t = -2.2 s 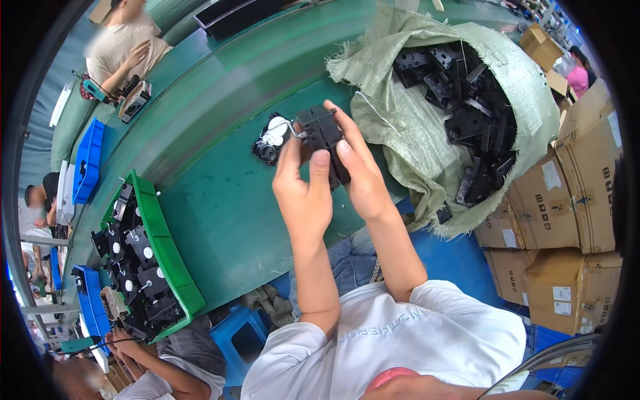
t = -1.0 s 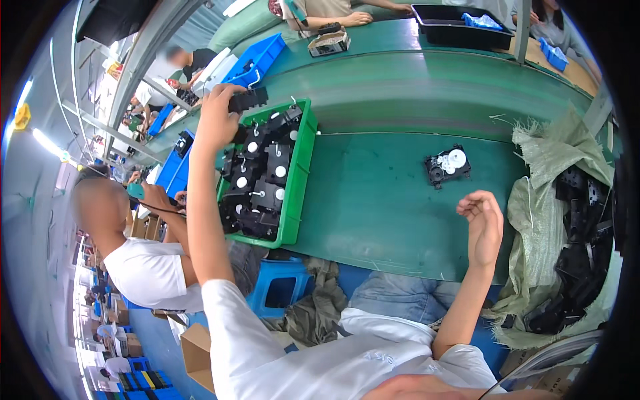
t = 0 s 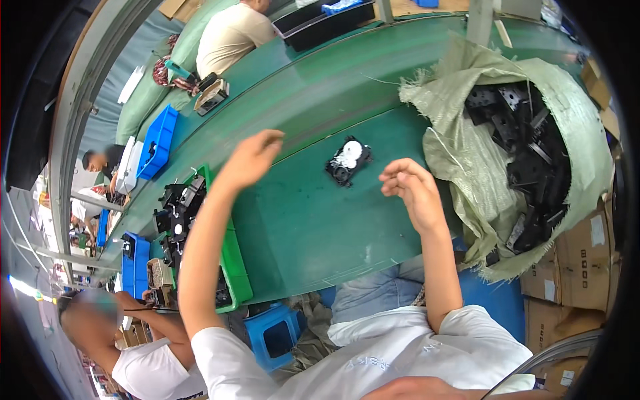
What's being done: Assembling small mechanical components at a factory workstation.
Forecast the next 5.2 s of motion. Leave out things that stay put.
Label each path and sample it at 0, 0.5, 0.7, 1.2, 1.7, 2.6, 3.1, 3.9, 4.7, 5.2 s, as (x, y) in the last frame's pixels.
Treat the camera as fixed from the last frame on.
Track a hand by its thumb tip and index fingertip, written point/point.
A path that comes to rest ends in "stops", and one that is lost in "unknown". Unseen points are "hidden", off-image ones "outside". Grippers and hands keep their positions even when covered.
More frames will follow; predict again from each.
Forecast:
black gearbox base with white gears and crank: (348, 161) (349, 169) (348, 164) (447, 171) (441, 167) (429, 175) (413, 193) (382, 186) (405, 178) (402, 180)
black plastic gearbox cover: hidden (493, 248) (493, 248) (493, 248) (486, 235) (511, 232) (498, 203) (410, 180) (428, 176) (421, 173)
left hand: (270, 150)/(273, 139) (331, 155)/(333, 160) (321, 158)/(330, 156) (378, 166)/(407, 137) (392, 156)/(419, 131) (403, 173)/(416, 143) (404, 195)/(390, 156) (381, 184)/(353, 160) (412, 180)/(388, 157) (419, 191)/(397, 161)
right hand: (399, 178)/(387, 171) (382, 187)/(377, 167) (405, 201)/(397, 176) (503, 254)/(507, 242) (487, 252)/(496, 237) (503, 244)/(521, 223) (494, 236)/(514, 183) (416, 201)/(415, 163) (431, 197)/(428, 164) (427, 200)/(421, 166)

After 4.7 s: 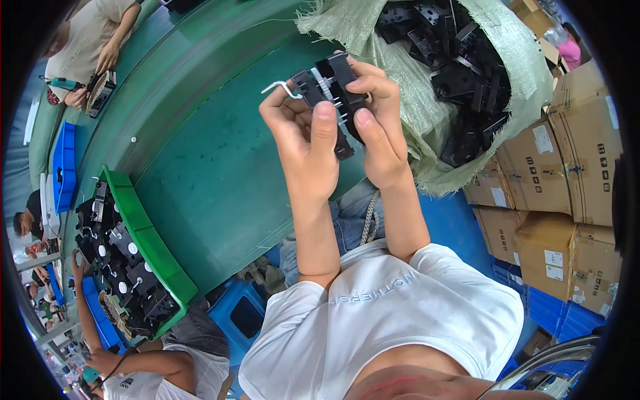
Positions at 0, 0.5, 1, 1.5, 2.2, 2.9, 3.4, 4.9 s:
black gearbox base with white gears and crank: (318, 100) (319, 103) (298, 156) (284, 180) (131, 262) hidden hidden hidden
black plastic gearbox cover: (347, 93) (334, 94) (309, 146) (274, 170) (126, 254) hidden hidden hidden
black gearbox base with white gears and crank: hidden hidden hidden hidden hidden (149, 61) (136, 86) (305, 92)
left hand: (327, 103)/(291, 86) (338, 115)/(304, 89) (316, 176)/(286, 146) (287, 195)/(257, 178) (135, 267)/(123, 274) (132, 141)/(131, 136) (149, 85)/(141, 90) (274, 96)/(289, 62)
right hand: (355, 118)/(344, 80) (350, 123)/(335, 85) (328, 106)/(295, 106) (294, 120)/(279, 135) (253, 150)/(237, 152) (261, 158)/(249, 165) (321, 125)/(312, 124) (458, 68)/(469, 47)

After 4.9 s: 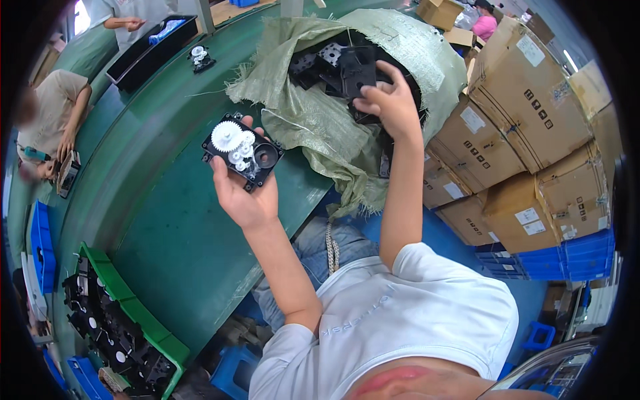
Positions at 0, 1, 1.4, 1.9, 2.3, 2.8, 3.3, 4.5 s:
black gearbox base with white gears and crank: (242, 151) (227, 179) (231, 171) (235, 173) (235, 169) (217, 188) (126, 282) (79, 267)
black plastic gearbox cover: (358, 78) (260, 146) (257, 153) (261, 154) (261, 151) (232, 169) (126, 272) (75, 256)
left hand: (217, 159)/(224, 128) (215, 177)/(205, 164) (225, 170)/(211, 164) (230, 169)/(216, 165) (230, 168)/(216, 166) (220, 188)/(192, 188) (163, 274)/(133, 265) (96, 289)/(82, 281)
right hand: (367, 91)/(374, 68) (268, 163)/(257, 138) (262, 177)/(252, 150) (265, 170)/(256, 149) (264, 168)/(252, 147) (238, 189)/(214, 164) (202, 231)/(168, 210) (208, 227)/(200, 232)

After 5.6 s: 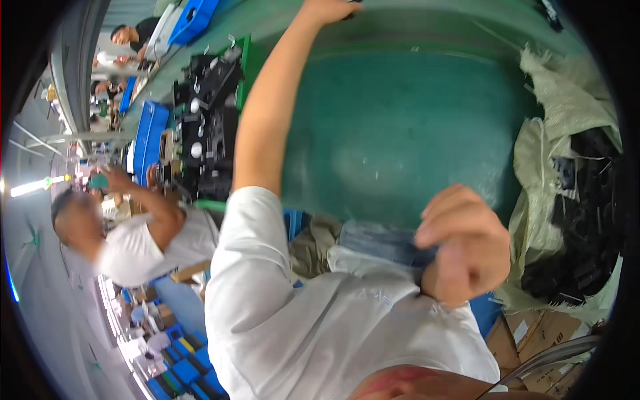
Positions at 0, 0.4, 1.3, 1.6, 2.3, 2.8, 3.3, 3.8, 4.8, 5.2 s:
black gearbox base with white gears and crank: (219, 83) (231, 97) (257, 126) (408, 204) (421, 214) (414, 199) (198, 93) hidden hidden hidden
black plastic gearbox cover: (216, 77) (227, 89) (251, 115) (406, 190) (419, 201) (416, 185) (197, 86) hidden hidden hidden
black gearbox base with white gears and crank: (349, 9) (374, 96) stops
black gearbox base with white gears and crank: hidden hidden hidden hidden hidden hidden hidden hidden outside (479, 190)
black plastic gearbox cover: hidden hidden hidden hidden hidden hidden hidden (586, 233) (562, 163) (537, 208)
left hand: (350, 8)/(338, 0) (323, 74)/(292, 40) (264, 128)/(247, 88) (375, 187)/(378, 149) (408, 190)/(399, 154) (397, 178)/(399, 141) (217, 90)/(208, 75) outside outside (397, 57)/(438, 37)
right hand: (438, 270)/(436, 252) outside/(381, 395) (386, 146)/(365, 111) (449, 135)/(420, 111) (458, 134)/(429, 134) (446, 128)/(416, 125) (461, 148)/(435, 133) (506, 187)/(495, 196) (566, 184)/(576, 151) (530, 223)/(559, 191)

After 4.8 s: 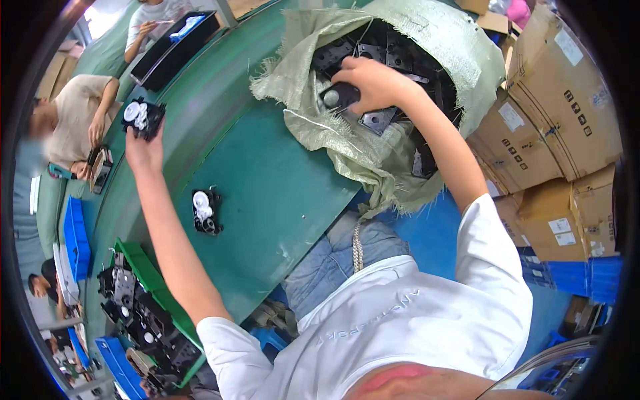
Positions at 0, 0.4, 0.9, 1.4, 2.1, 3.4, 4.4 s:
black gearbox base with white gears and crank: (143, 118) (188, 203) (239, 225) (271, 199) (275, 185) (286, 174) (336, 148)
black plastic gearbox cover: (340, 97) (333, 143) (308, 172) (299, 183) (298, 175) (303, 168) (328, 146)
left hand: (131, 127)/(138, 114) (172, 184)/(183, 151) (228, 214)/(227, 192) (272, 193)/(255, 187) (281, 184)/(271, 190) (294, 178)/(284, 186) (322, 183)/(302, 158)
right hand: (358, 101)/(337, 78) (344, 154)/(330, 116) (313, 151)/(279, 130) (293, 165)/(271, 145) (295, 151)/(267, 141) (299, 142)/(271, 141) (341, 115)/(317, 120)

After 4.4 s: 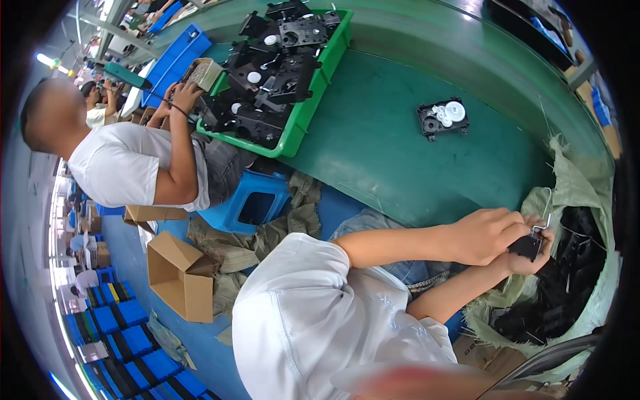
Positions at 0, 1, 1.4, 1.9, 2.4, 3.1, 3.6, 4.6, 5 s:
black gearbox base with white gears and crank: (442, 118) (442, 118) (432, 112) (455, 137) (506, 173) (507, 201) (513, 215) stops
black gearbox base with white gears and crank: (524, 246) (322, 31) hidden hidden hidden hidden hidden hidden hidden
black plastic gearbox cover: (529, 241) (328, 27) hidden hidden hidden hidden hidden hidden hidden
black plastic gearbox cover: hidden (555, 273) (555, 273) (550, 274) (551, 280) (534, 238) (534, 244) (530, 242) (523, 236)
left hand: (502, 244)/(525, 224) (323, 50)/(322, 46) (423, 92)/(425, 98) (435, 113)/(437, 119) (489, 148)/(506, 141) (503, 192)/(510, 173) (515, 222)/(508, 192) (514, 225)/(505, 195) (507, 233)/(512, 201)
right hand: (546, 242)/(543, 222) (521, 206)/(518, 189) (464, 189)/(464, 169) (539, 275)/(548, 277) (544, 264)/(558, 268) (539, 261)/(547, 212) (518, 255)/(535, 235) (521, 248)/(534, 227) (537, 229)/(544, 197)

